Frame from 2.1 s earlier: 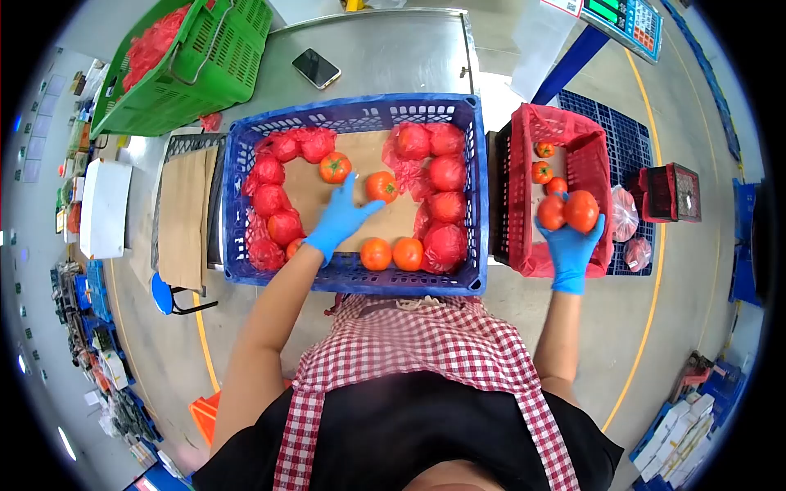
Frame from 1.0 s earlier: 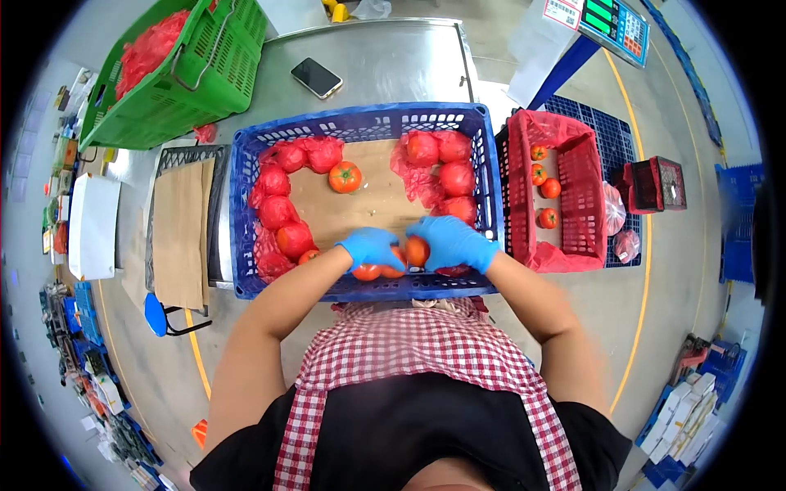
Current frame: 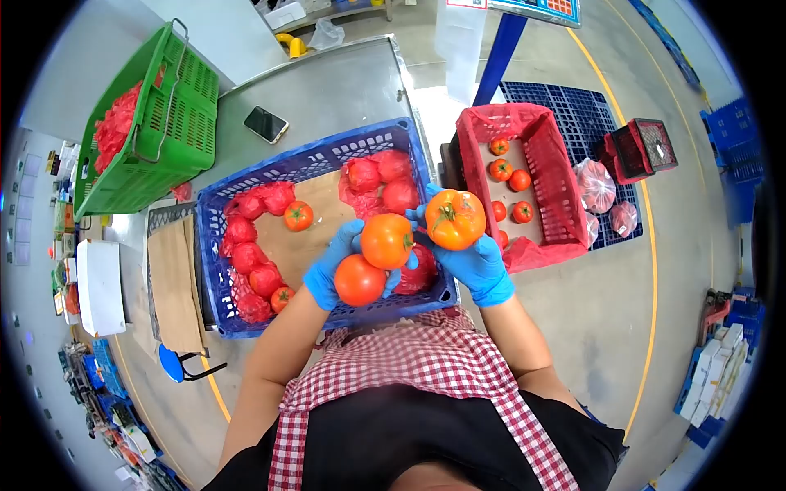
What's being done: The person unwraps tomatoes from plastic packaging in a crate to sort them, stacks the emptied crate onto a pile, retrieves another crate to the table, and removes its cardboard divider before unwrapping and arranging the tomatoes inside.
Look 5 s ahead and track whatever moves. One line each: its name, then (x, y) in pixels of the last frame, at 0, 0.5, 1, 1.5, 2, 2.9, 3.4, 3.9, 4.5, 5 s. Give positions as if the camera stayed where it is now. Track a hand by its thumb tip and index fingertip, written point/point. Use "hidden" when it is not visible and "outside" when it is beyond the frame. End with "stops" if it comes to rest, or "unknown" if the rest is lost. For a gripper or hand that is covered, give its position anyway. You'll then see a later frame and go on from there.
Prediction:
orange-red tomato: (297, 216) (297, 216) (297, 216) (297, 216) (297, 216) (297, 216) (297, 216) (297, 216) (299, 217) (321, 221)
orange tomato: (387, 241) (361, 247) (343, 251) (343, 251) (338, 248) (406, 209) (360, 216) (276, 256) (336, 247) (378, 249)
red tomato: (360, 280) (270, 291) (208, 297) (208, 297) (266, 257) (345, 219) (288, 233) (73, 302) hidden hidden
yellow-orange tomato: (456, 220) (330, 248) (68, 285) hidden hidden hidden hidden hidden hidden hidden
left hand: (357, 216)/(403, 230) (316, 264)/(317, 229) (78, 283)/(81, 274) (170, 236)/(177, 223) (280, 253)/(284, 241) (329, 199)/(363, 203) (295, 234)/(318, 213) (83, 296)/(84, 286) (272, 241)/(268, 214) (272, 219)/(305, 215)
right hand: (481, 238)/(430, 190) (325, 279)/(328, 228) (267, 282)/(269, 252) (309, 247)/(309, 225) (337, 259)/(331, 234) (436, 194)/(376, 196) (380, 195)/(332, 210) (281, 237)/(265, 258) (347, 238)/(326, 238) (399, 243)/(359, 240)

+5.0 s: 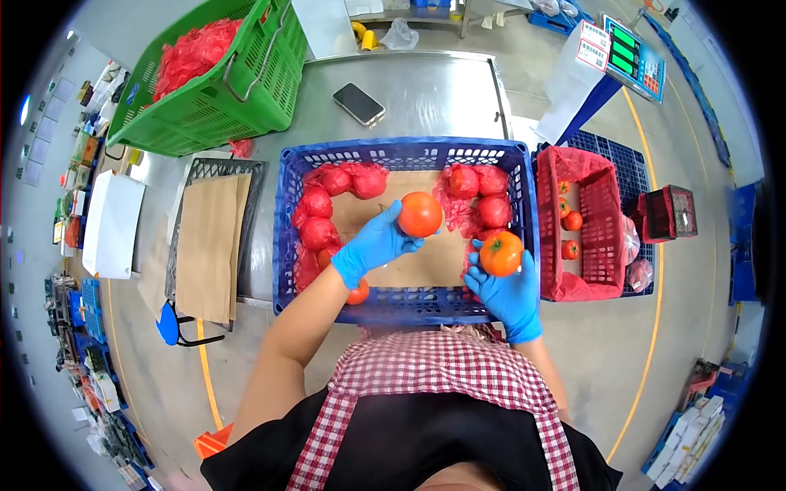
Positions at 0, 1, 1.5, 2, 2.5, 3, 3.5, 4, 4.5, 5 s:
orange-red tomato: (420, 215) (578, 233) hidden hidden hidden hidden hidden hidden hidden hidden
orange tomato: (501, 254) (615, 237) (565, 251) hidden hidden hidden hidden hidden hidden hidden
large orange tomato: hidden hidden hidden (395, 253) (395, 253) (395, 253) (437, 247) (379, 242) stops
red tomato: hidden hidden hidden hidden hidden hidden (454, 181) (454, 181) (447, 177) (425, 189)
tomato with green stem: hidden hidden hidden hidden hidden (311, 284) (311, 284) (310, 269) (309, 249) (309, 247)
bunch of red plastic wrappers: hidden hidden hidden (327, 240) (366, 260) (342, 194) (332, 200) (329, 288) (325, 222) (340, 207)
bunch of red plastic wrappers: hidden hidden hidden hidden (402, 197) (436, 200) (411, 237) (476, 249) (475, 195) (472, 188)
left hand: (393, 200)/(421, 205) (389, 254)/(375, 229) (350, 267)/(340, 240) (326, 231)/(318, 205) (370, 254)/(365, 251) (358, 221)/(351, 198) (320, 186)/(329, 178) (332, 302)/(326, 279) (323, 217)/(320, 214) (354, 201)/(335, 199)
right hand: (525, 252)/(481, 242) (631, 242)/(605, 219) (578, 250)/(572, 251) (406, 199)/(404, 169) (385, 214)/(385, 209) (451, 167)/(446, 167) (398, 262)/(395, 261) (464, 211)/(473, 197) (454, 191)/(467, 165) (441, 191)/(447, 169)

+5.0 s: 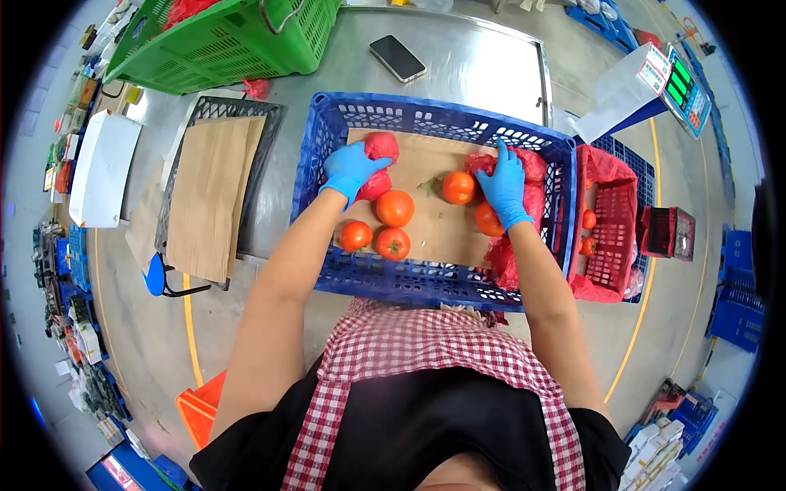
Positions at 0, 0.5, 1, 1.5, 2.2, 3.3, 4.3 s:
red tomato: (481, 166) (466, 198) stops
small orange tomato: hidden hidden hidden (531, 197) (528, 181) (521, 205) (521, 205)
bunch of red plastic wrappers: (371, 166) (339, 144) (330, 194) (353, 160) (292, 208) (326, 218) (294, 183)
bunch of red plastic wrappers: (516, 172) (539, 174) (542, 195) (584, 186) (578, 188) (553, 256) (329, 153)
left hand: (389, 162)/(365, 156) (316, 124)/(319, 116) (370, 187)/(381, 177) (351, 130)/(343, 124) (264, 175)/(262, 172) (305, 185)/(299, 177) (291, 144)/(312, 119)
right hand: (483, 168)/(494, 147) (566, 142)/(564, 133) (521, 166)/(520, 153) (562, 156)/(572, 151) (550, 159)/(545, 156) (508, 248)/(509, 248) (342, 157)/(353, 88)

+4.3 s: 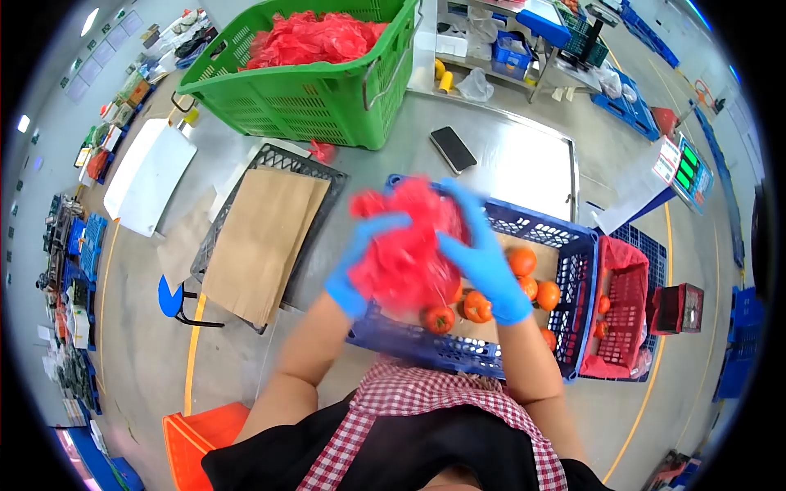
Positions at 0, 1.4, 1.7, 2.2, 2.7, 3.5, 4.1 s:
red tomato: (504, 284) (504, 284) (504, 284) (504, 284) (504, 284) (543, 287) (555, 320)
orange tomato: (521, 260) (521, 260) (518, 260) (524, 293) (464, 307) (470, 362) (494, 372)
left hand: (401, 220)/(414, 202) (495, 282)/(496, 272) (519, 288)/(520, 271) (540, 321)/(530, 266) (462, 309)/(468, 287) (477, 341)/(488, 332) (518, 345)/(520, 323)
right hand: (437, 238)/(452, 184) (551, 295)/(557, 276) (521, 268)/(529, 242) (559, 321)/(562, 275) (538, 280)/(527, 256) (563, 275)/(534, 268) (576, 344)/(555, 273)

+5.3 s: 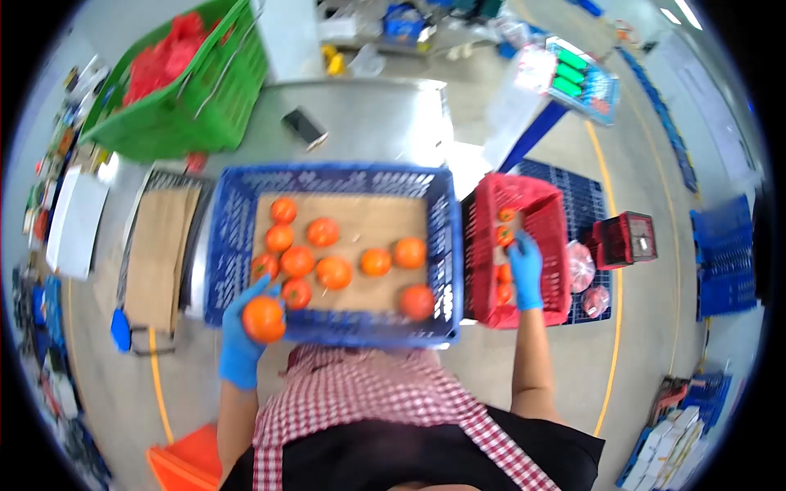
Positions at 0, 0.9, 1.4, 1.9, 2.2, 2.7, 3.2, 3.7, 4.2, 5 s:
red tomato with stem: (296, 293) (296, 293) (296, 293) (296, 293) (296, 293) (296, 293) (296, 293) (296, 293) (295, 293) (264, 294)
large orange tomato: (333, 273) (333, 273) (333, 273) hidden hidden hidden hidden (323, 272) (353, 263) (355, 265)
orange tomato: (264, 319) (221, 304) (242, 311) (230, 327) (210, 331) (101, 258) hidden hidden hidden hidden
yellow-orange tomato: (375, 261) (362, 245) (356, 256) (267, 279) (225, 279) (89, 254) hidden hidden hidden hidden
left hand: (251, 293)/(266, 277) (211, 278)/(226, 266) (240, 278)/(260, 265) (240, 291)/(256, 271) (204, 290)/(231, 281) (81, 257)/(89, 242) (112, 202)/(118, 194) (237, 268)/(245, 256) (294, 297)/(300, 279) (252, 309)/(274, 264)
right hand: (512, 245)/(515, 233) (384, 221)/(338, 241) (367, 245)/(334, 252) (287, 253)/(258, 269) (218, 259)/(214, 268) (191, 255)/(193, 257) (233, 262)/(234, 261) (304, 282)/(292, 252) (346, 257)/(333, 253) (372, 257)/(318, 256)

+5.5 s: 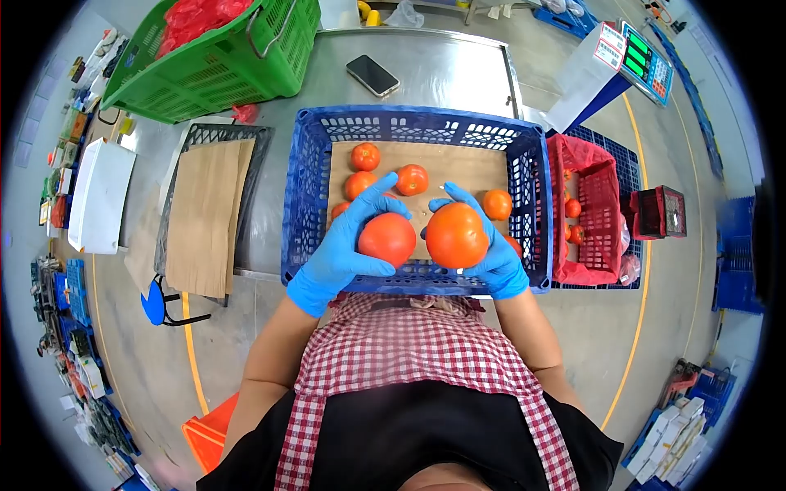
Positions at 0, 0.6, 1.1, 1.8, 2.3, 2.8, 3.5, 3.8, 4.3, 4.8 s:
red tomato with stem: (387, 241) (436, 238) (491, 241) (488, 235) (487, 236) (606, 216) hidden hidden hidden hidden
large orange-red tomato: hidden hidden (392, 197) (422, 216) (403, 238) (360, 234) (232, 234) (165, 232) hidden hidden
large orange tomato: (457, 236) (487, 222) (539, 235) (535, 225) (532, 226) (628, 217) hidden hidden hidden hidden
left hand: (397, 274)/(396, 179) (400, 215)/(395, 157) (393, 202)/(393, 179) (383, 188)/(431, 188) (370, 199)/(426, 205) (342, 221)/(369, 208) (206, 236)/(227, 212) (143, 238)/(149, 221) (164, 153)/(173, 140) (359, 228)/(352, 207)
right hand: (466, 273)/(446, 188) (526, 234)/(454, 208) (563, 244)/(514, 212) (561, 232)/(507, 205) (562, 232)/(509, 205) (626, 229)/(618, 211) (557, 217)/(549, 216) (462, 193)/(461, 192) (568, 266)/(564, 266) (398, 187)/(396, 166)

